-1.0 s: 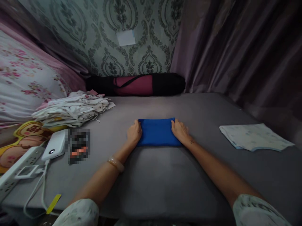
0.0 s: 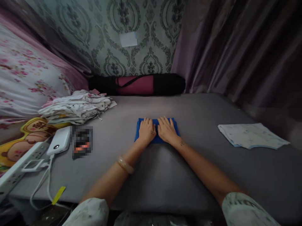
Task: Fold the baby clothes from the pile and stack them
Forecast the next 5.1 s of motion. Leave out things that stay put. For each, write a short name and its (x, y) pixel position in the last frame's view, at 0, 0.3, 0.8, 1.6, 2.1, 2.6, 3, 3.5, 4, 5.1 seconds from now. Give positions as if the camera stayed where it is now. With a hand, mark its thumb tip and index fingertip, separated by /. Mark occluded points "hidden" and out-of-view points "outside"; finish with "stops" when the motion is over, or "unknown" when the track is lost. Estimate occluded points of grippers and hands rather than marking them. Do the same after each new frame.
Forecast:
left hand: (154, 125)/(152, 121) (155, 127)/(151, 121) (153, 127)/(145, 120) (144, 128)/(142, 122) (142, 128)/(140, 123) (134, 124)/(136, 120) (133, 123)/(135, 120) (154, 125)/(150, 119) (152, 126)/(147, 120) (147, 123)/(146, 120)
right hand: (160, 125)/(158, 120) (157, 129)/(156, 122) (162, 126)/(166, 120) (163, 126)/(166, 120) (152, 126)/(156, 120) (142, 127)/(146, 120) (135, 129)/(137, 122) (159, 125)/(161, 119) (164, 125)/(167, 119) (167, 123)/(167, 119)

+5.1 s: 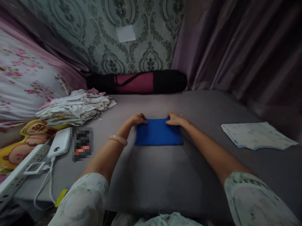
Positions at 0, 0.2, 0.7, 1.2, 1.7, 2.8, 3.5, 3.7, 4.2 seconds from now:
blue baby shirt: (159, 132) (158, 132) (158, 123) (158, 126) stops
left hand: (147, 123)/(146, 120) (148, 124)/(146, 121) (145, 115)/(145, 110) (138, 136)/(149, 132) (152, 123)/(154, 118) (156, 123)/(154, 117) (155, 129)/(150, 120) (155, 130)/(150, 121) (152, 129)/(149, 122)
right hand: (168, 122)/(167, 119) (167, 123)/(167, 122) (174, 115)/(171, 111) (179, 136)/(169, 135) (164, 123)/(161, 116) (161, 123)/(162, 116) (162, 127)/(166, 119) (161, 128)/(165, 119) (164, 131)/(164, 121)

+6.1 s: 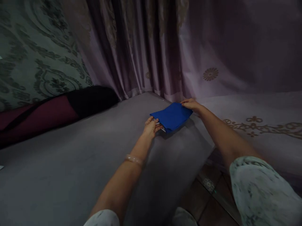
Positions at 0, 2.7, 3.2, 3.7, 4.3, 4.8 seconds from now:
blue baby shirt: (172, 117) hidden hidden (164, 124) stops

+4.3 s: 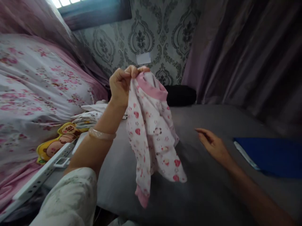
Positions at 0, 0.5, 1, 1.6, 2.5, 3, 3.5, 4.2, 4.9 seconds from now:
pink heart-print long-sleeve baby shirt: (153, 132) (162, 150) (172, 152) (175, 149) (167, 103) (170, 98) (172, 99) (178, 129) (166, 161)
left hand: (130, 70)/(130, 78) (152, 115)/(150, 109) (165, 136)/(164, 133) (159, 132)/(158, 134) (139, 73)/(138, 75) (146, 70)/(143, 72) (143, 73)/(144, 74) (120, 79)/(122, 70) (150, 125)/(150, 126)
right hand: (199, 135)/(196, 132) (173, 142)/(173, 137) (188, 136)/(186, 135) (193, 129)/(190, 129) (200, 73)/(197, 73) (200, 71)/(199, 73) (202, 69)/(200, 70) unknown

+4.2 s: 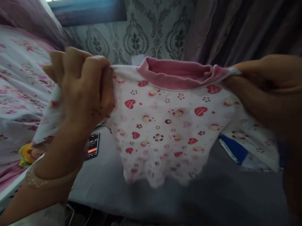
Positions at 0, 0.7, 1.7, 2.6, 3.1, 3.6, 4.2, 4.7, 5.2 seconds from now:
pink heart-print long-sleeve baby shirt: (168, 126) (158, 159) (156, 146) (160, 143) (157, 143) stops
left hand: (115, 79)/(117, 71) (144, 125)/(143, 126) (154, 124)/(154, 120) (168, 123)/(171, 122) (175, 126)/(175, 122) (179, 129)/(177, 122) (176, 130)/(176, 123) (179, 129)/(177, 123) (148, 129)/(148, 124)

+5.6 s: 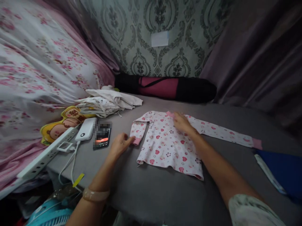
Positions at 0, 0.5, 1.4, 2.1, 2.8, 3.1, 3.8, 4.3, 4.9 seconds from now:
left hand: (133, 136)/(128, 138) (136, 137)/(132, 135) (115, 108)/(116, 107) (142, 113)/(143, 111) (135, 115)/(133, 111) (129, 114)/(128, 111) (137, 135)/(134, 138) (144, 164)/(143, 157) (139, 149)/(142, 143)
right hand: (175, 119)/(173, 114) (151, 117)/(150, 113) (149, 118)/(150, 113) (148, 120)/(149, 114) (148, 119)/(149, 114) (147, 119)/(149, 114) (196, 140)/(192, 140) (199, 180)/(196, 168) (206, 171)/(196, 165)

